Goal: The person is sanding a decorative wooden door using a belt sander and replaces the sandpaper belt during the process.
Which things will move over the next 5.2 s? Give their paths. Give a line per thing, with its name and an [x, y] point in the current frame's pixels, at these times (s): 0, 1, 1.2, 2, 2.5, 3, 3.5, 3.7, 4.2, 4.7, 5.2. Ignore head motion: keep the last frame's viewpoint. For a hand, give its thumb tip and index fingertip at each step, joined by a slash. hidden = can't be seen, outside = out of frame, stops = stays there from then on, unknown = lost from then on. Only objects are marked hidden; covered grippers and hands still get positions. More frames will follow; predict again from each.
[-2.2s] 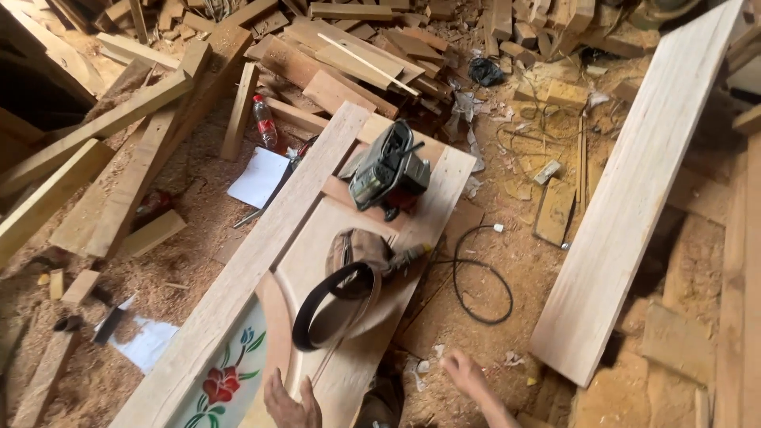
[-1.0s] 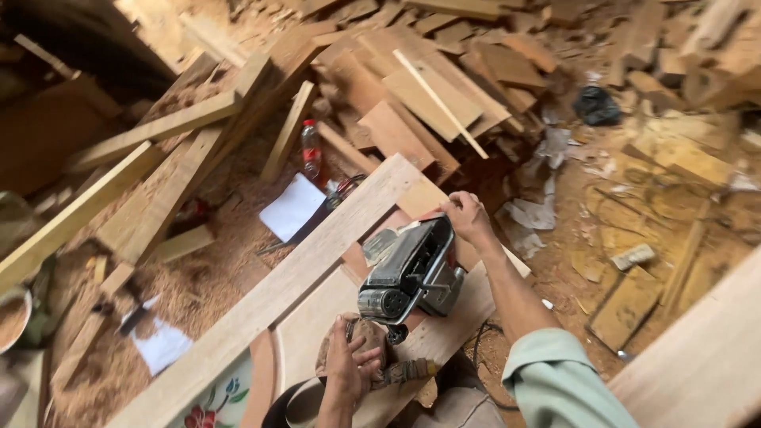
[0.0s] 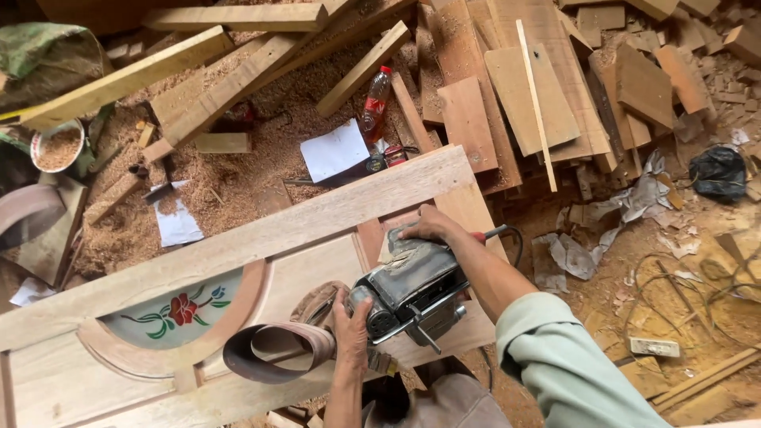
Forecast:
belt sander: [415, 289] [419, 294] [420, 298] [419, 288] [419, 288] [416, 294] [415, 294] [419, 294] [424, 300] stops
sanding belt loop: [278, 352] [278, 352] [278, 352] [278, 352] [278, 352] [265, 329] [276, 309] stops
black graphite pad: hidden [450, 254] [476, 251] [439, 362] [355, 396] [338, 356] [336, 366] stops
stack of cardboard pieces: [402, 246] [436, 250] [456, 245] [427, 349] [355, 383] [338, 365] [327, 374] stops
single corrugated cardboard piece: hidden hidden [437, 279] [437, 279] [437, 279] [437, 279] [437, 279] [437, 279] [437, 279] [424, 305] [428, 307]
left hand: [370, 297]/[341, 287] [379, 280]/[369, 253] [378, 282]/[363, 251] [415, 378]/[392, 343] [335, 389]/[331, 364] [320, 344]/[312, 330] [396, 349]/[376, 328] [446, 344]/[436, 310] [444, 347]/[434, 312] [380, 323]/[382, 308] [371, 318]/[373, 322]
right hand: [397, 237]/[418, 217] [450, 252]/[484, 232] [474, 246]/[494, 232] [438, 361]/[442, 351] [464, 305]/[471, 302] [449, 281]/[453, 258] [455, 299]/[464, 283] [457, 297]/[467, 286] [461, 296]/[468, 288] [437, 320]/[463, 287] [455, 321]/[472, 313]

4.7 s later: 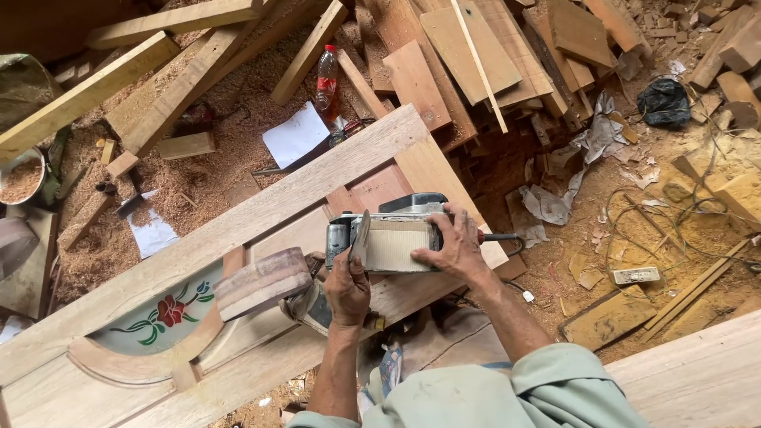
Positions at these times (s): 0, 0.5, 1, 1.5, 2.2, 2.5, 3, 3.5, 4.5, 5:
black graphite pad: [319, 309] [319, 309] [319, 309] [319, 309] [319, 309] [319, 309] [319, 309] [319, 309] [319, 342] [347, 313]
stack of cardboard pieces: [309, 313] [309, 313] [309, 313] [309, 313] [309, 313] [309, 313] [309, 313] [309, 313] [307, 343] [307, 330]
single corrugated cardboard piece: [398, 246] [402, 247] [436, 245] [441, 243] [399, 242] hidden hidden hidden hidden hidden
left hand: [354, 261]/[355, 248] [345, 258]/[348, 264] [344, 258]/[350, 268] [346, 259]/[350, 266] [363, 260]/[361, 255] [410, 272]/[389, 236] [418, 280]/[396, 233] [337, 322]/[312, 332] [314, 365]/[315, 363] [319, 348]/[321, 353]
right hand: [410, 253]/[430, 220] [427, 251]/[442, 241] [450, 269]/[453, 276] [468, 236]/[474, 225] [415, 226]/[417, 214] [422, 223]/[418, 212] [423, 234]/[428, 219] [380, 333]/[380, 320] [347, 346]/[343, 327] [369, 307]/[376, 301]

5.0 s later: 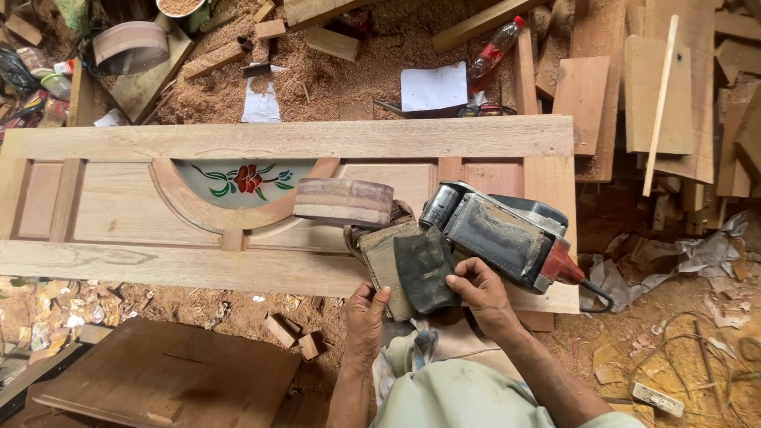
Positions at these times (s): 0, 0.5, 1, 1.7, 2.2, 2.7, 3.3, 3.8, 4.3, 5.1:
black graphite pad: [426, 271] [503, 244] [506, 251] [513, 282] [587, 273] [577, 272] [529, 249] [501, 237] stops
stack of cardboard pieces: [386, 264] [374, 253] [369, 258] stops
left hand: [388, 286]/[385, 291] [372, 268]/[367, 280] [448, 272]/[421, 244] [506, 275]/[498, 273] [511, 278]/[519, 230] [504, 277]/[521, 230] [504, 250]/[511, 222] [514, 260]/[515, 235] stops
right hand: [450, 278]/[458, 275] [507, 267]/[518, 238] [501, 277]/[510, 256] [532, 289]/[529, 280] [620, 290]/[615, 293] [611, 293]/[607, 291] [567, 253]/[567, 247] [521, 235]/[519, 230] [523, 233]/[518, 223] [528, 236]/[524, 229]

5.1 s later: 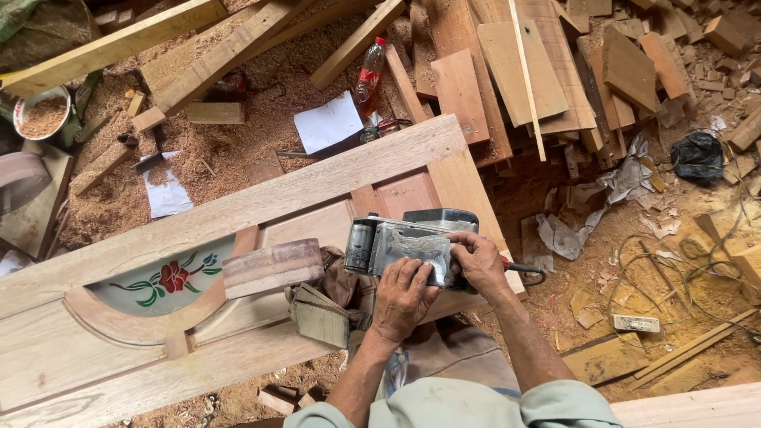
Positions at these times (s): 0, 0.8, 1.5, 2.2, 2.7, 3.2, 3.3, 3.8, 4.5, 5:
belt sander: [415, 248] [416, 252] [419, 250] [430, 244] [442, 244] stops
stack of cardboard pieces: [320, 317] [320, 317] [320, 317] [320, 317] [317, 317] [315, 322] [313, 325] [317, 317] [301, 353] [324, 344]
left hand: [440, 287]/[430, 264] [444, 288]/[430, 264] [422, 258]/[410, 228] [366, 287]/[338, 273] [330, 326]/[315, 336] [301, 337]/[313, 330] [293, 340]/[311, 329] [313, 316]/[298, 321] [286, 353]/[279, 346] [292, 345]/[273, 322]
right hand: [450, 248]/[445, 241] [459, 241]/[456, 235] [433, 255]/[438, 233] [437, 268]/[447, 239] [341, 353]/[337, 313] [338, 355]/[330, 343] [339, 361]/[327, 350] [330, 335]/[336, 308] [325, 344]/[329, 344] [336, 343]/[337, 348]

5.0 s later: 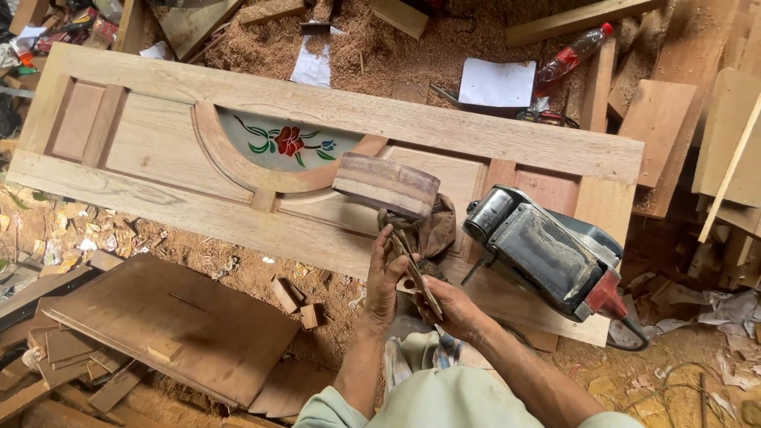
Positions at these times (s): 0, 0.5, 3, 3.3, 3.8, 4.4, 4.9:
stack of cardboard pieces: [415, 273] [411, 278] hidden [521, 297] [512, 291] [482, 273] [500, 278]
right hand: [421, 279]/[417, 284] [429, 287]/[424, 280] [571, 295]/[590, 281] [544, 312]/[574, 292] [529, 305]/[548, 291] [492, 294]/[524, 278] [514, 320]/[518, 314]

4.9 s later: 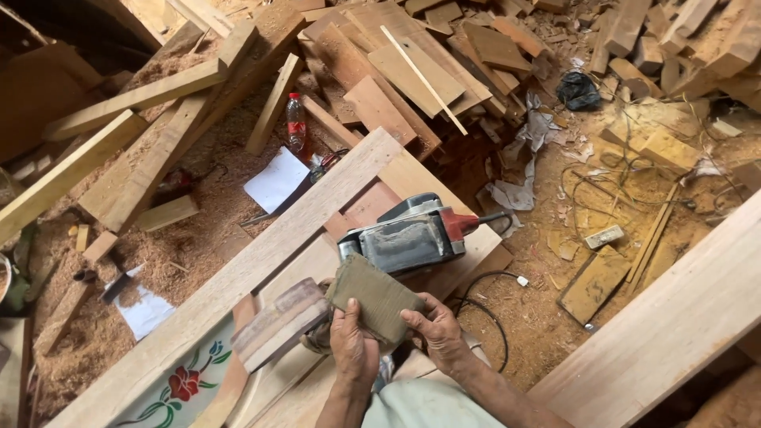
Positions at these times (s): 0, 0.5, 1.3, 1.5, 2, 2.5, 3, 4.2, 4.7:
stack of cardboard pieces: [375, 300] [476, 234] [495, 224] [476, 223] [420, 237] [426, 233] hidden hidden hidden
left hand: [348, 300]/[348, 287] [443, 266]/[419, 249] [416, 260]/[404, 240] [404, 261]/[395, 240] [382, 263]/[375, 251] [419, 261]/[407, 248] [431, 258]/[409, 234] [414, 276]/[392, 237] [312, 337]/[264, 304]
right hand: [405, 313]/[407, 305] [499, 237]/[496, 228] [515, 221]/[514, 212] [496, 217]/[496, 207] [441, 228]/[441, 221] [423, 236]/[425, 228] [434, 232]/[437, 220] [420, 249]/[418, 223] [412, 277]/[427, 248]

